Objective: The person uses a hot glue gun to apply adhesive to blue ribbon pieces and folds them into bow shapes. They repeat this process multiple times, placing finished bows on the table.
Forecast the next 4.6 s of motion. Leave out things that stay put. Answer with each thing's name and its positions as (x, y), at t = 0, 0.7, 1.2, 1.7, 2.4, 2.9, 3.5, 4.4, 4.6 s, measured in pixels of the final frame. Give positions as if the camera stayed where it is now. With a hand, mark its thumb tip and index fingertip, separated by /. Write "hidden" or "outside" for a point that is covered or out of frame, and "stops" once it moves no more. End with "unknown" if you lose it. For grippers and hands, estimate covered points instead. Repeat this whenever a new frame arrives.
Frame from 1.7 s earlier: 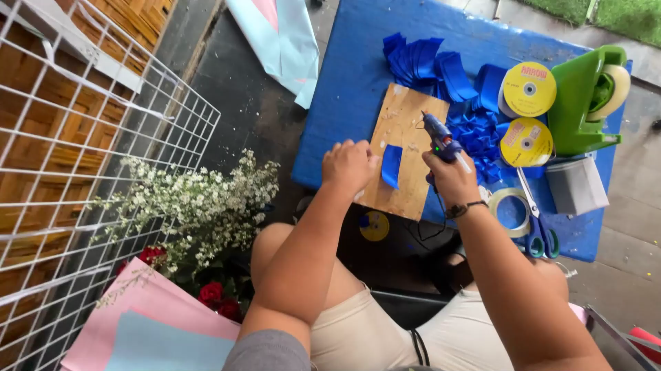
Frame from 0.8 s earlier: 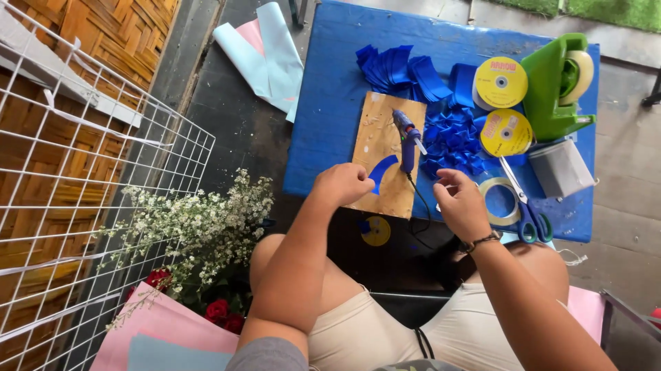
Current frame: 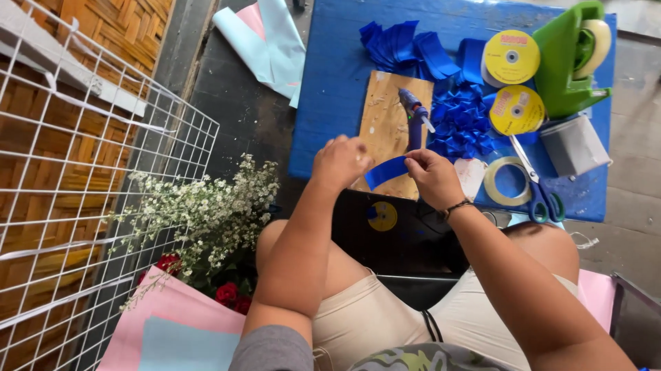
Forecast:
blue ribbon piece: (386, 171) (382, 167) (382, 167) (382, 167) (392, 168) (392, 167) (401, 161) (419, 154) (416, 157)
left hand: (370, 158)/(366, 151) (373, 159)/(386, 158) (373, 160)/(385, 157) (372, 159)/(385, 157) (376, 166)/(394, 160) (377, 164)/(394, 160) (394, 160)/(392, 156) (406, 142)/(403, 140) (404, 142)/(402, 139)
right hand: (407, 162)/(405, 159) (402, 168)/(396, 168) (402, 170)/(395, 169) (403, 172)/(395, 169) (413, 164)/(403, 163) (413, 170)/(406, 171) (435, 179)/(425, 168) (427, 177)/(422, 170) (437, 173)/(431, 168)

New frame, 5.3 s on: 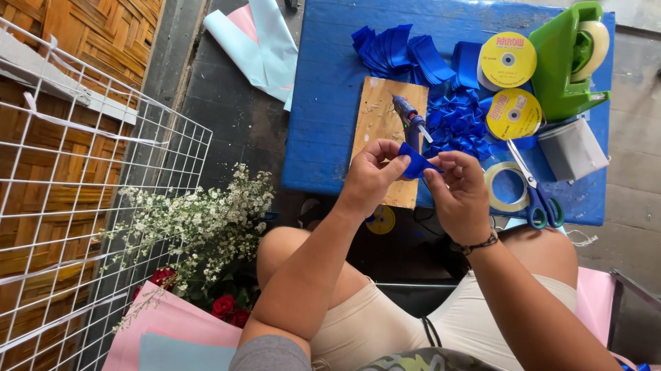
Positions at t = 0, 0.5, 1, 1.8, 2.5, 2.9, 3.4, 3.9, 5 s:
blue ribbon piece: (414, 162) (416, 158) (409, 151) (410, 151) (417, 149) (417, 151) (412, 154) (418, 158) (418, 157)
left hand: (406, 157)/(402, 149) (410, 158)/(405, 148) (416, 168)/(400, 128) (415, 171)/(395, 124) (413, 167)/(392, 118) (412, 168)/(395, 115) (407, 168)/(394, 120) (419, 177)/(407, 126) (420, 178)/(408, 123)
right hand: (429, 171)/(441, 154) (429, 167)/(445, 145) (427, 168)/(445, 143) (432, 171)/(421, 170) (422, 161)/(437, 148) (423, 160)/(429, 155) (423, 167)/(428, 150) (434, 153)/(430, 142) (431, 166)/(434, 139)

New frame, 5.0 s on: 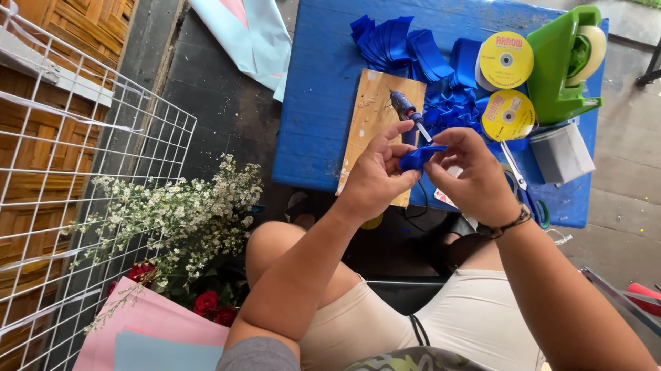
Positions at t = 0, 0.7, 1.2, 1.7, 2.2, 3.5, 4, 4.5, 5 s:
blue ribbon piece: (418, 158) (419, 158) (411, 159) (408, 156) (406, 158) (414, 148) (415, 154) (404, 147) (391, 141)
left hand: (420, 179)/(409, 122) (417, 180)/(410, 125) (416, 176)/(410, 125) (416, 171)/(405, 122) (413, 170)/(402, 122) (413, 163)/(402, 123) (416, 170)/(408, 130) (403, 159)/(395, 126) (395, 154)/(391, 124)
right hand: (431, 167)/(436, 139) (440, 161)/(439, 134) (436, 166)/(423, 162) (436, 168)/(417, 160) (429, 159)/(427, 141) (421, 158)/(418, 159) (427, 159)/(422, 159) (435, 178)/(430, 152) (419, 284)/(406, 287)

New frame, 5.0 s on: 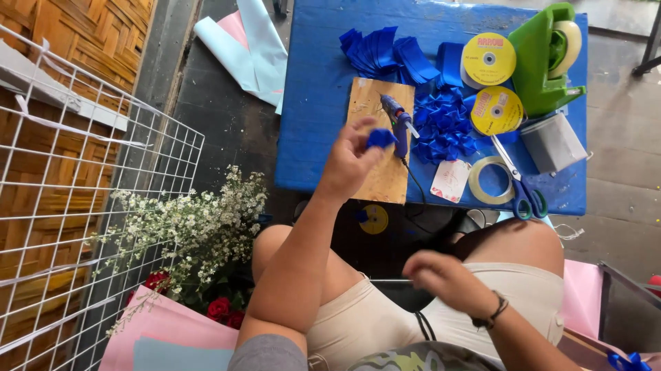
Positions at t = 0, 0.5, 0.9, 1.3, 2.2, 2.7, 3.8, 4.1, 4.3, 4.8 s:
blue ribbon piece: (380, 138) (427, 224) (430, 222) (443, 193) (431, 188) (429, 192) (437, 206) (444, 211) (479, 178) (498, 164)
left hand: (383, 149)/(378, 123) (422, 234)/(437, 208) (433, 235)/(437, 209) (455, 204)/(446, 184) (419, 227)/(426, 218) (404, 211)/(399, 201) (429, 208)/(421, 207) (436, 209)/(425, 204) (469, 180)/(456, 171) (495, 180)/(490, 159)
right hand: (419, 274)/(406, 278) (442, 243)/(434, 235) (438, 255)/(430, 253) (432, 266)/(422, 267) (429, 216)/(412, 226) (431, 190)/(426, 195) (520, 281)/(519, 292) outside (617, 285)/(606, 270) (591, 305)/(584, 299)

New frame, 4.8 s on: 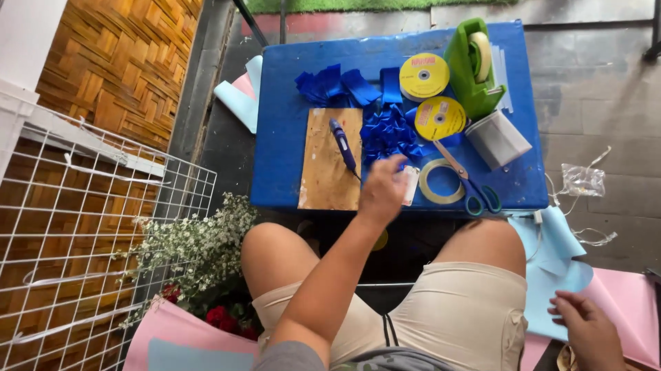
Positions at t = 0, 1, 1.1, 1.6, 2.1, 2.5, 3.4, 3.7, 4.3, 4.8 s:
blue ribbon piece: hidden hidden hidden hidden hidden hidden (319, 76) (310, 153) (313, 168) (320, 171)
left hand: (408, 178)/(404, 160) (427, 341)/(427, 333) (429, 336)/(430, 328) (430, 302)/(431, 298) (237, 153)/(237, 138) (206, 134)/(208, 127) (208, 135)/(213, 130) (226, 138)/(232, 134) (305, 166)/(310, 153) (320, 184)/(320, 156)
right hand: (558, 300)/(555, 295) (432, 318)/(421, 287) (431, 314)/(422, 283) (469, 300)/(435, 271) (535, 199)/(519, 196) (360, 91)/(356, 85) (328, 90)/(325, 84) (313, 171)/(311, 171) (337, 157)/(353, 150) (344, 160)/(342, 159)

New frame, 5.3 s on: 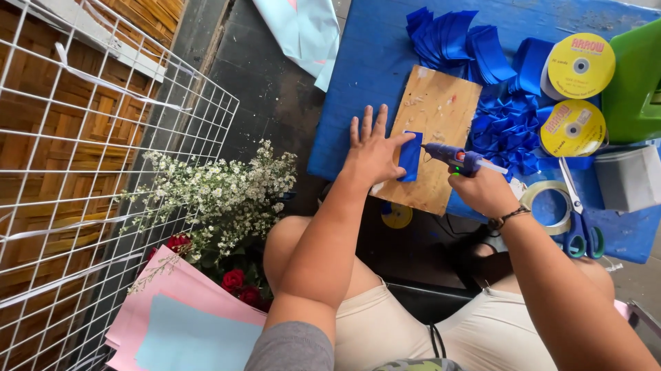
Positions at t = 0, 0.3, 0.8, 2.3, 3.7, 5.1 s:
blue hot glue gun: (456, 159) (457, 157) (456, 154) (455, 160) (454, 169) (450, 185)
right hand: (459, 176)/(457, 178) (457, 176)/(456, 178) (454, 174)/(457, 178) (455, 180)/(455, 176) (457, 187)/(456, 184) (450, 202)/(457, 205)

